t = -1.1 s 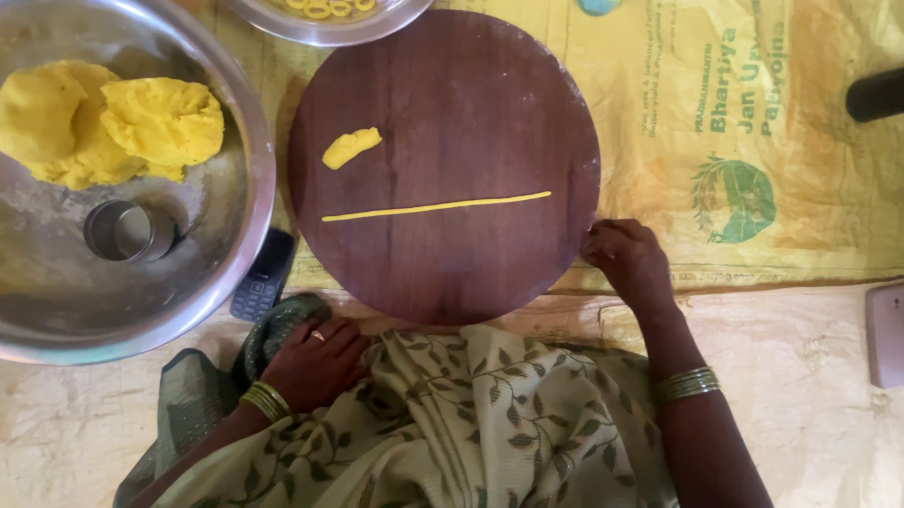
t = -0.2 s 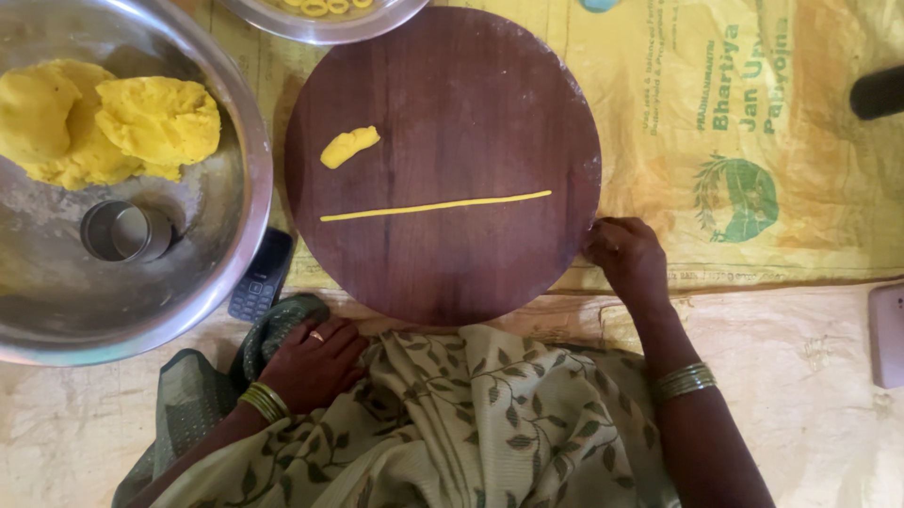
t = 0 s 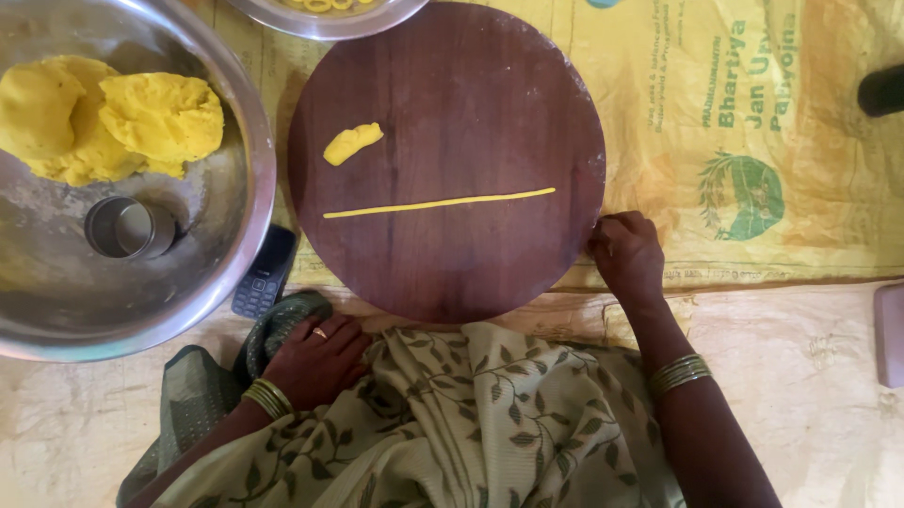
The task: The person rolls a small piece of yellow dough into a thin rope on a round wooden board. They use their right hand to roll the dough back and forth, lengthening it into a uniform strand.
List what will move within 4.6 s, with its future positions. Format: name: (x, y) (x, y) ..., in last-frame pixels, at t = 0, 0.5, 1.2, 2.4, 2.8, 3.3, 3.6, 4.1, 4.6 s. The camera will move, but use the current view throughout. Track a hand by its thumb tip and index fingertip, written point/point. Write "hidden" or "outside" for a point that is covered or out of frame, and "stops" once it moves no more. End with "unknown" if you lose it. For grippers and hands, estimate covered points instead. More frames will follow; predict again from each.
right hand: (594, 241)/(597, 231) (634, 236)/(631, 227) (619, 236)/(616, 228) (597, 240)/(599, 235) (596, 243)/(597, 234) (596, 242)/(595, 240) (622, 230)/(626, 220) (647, 234)/(641, 226) (643, 222)/(645, 229)

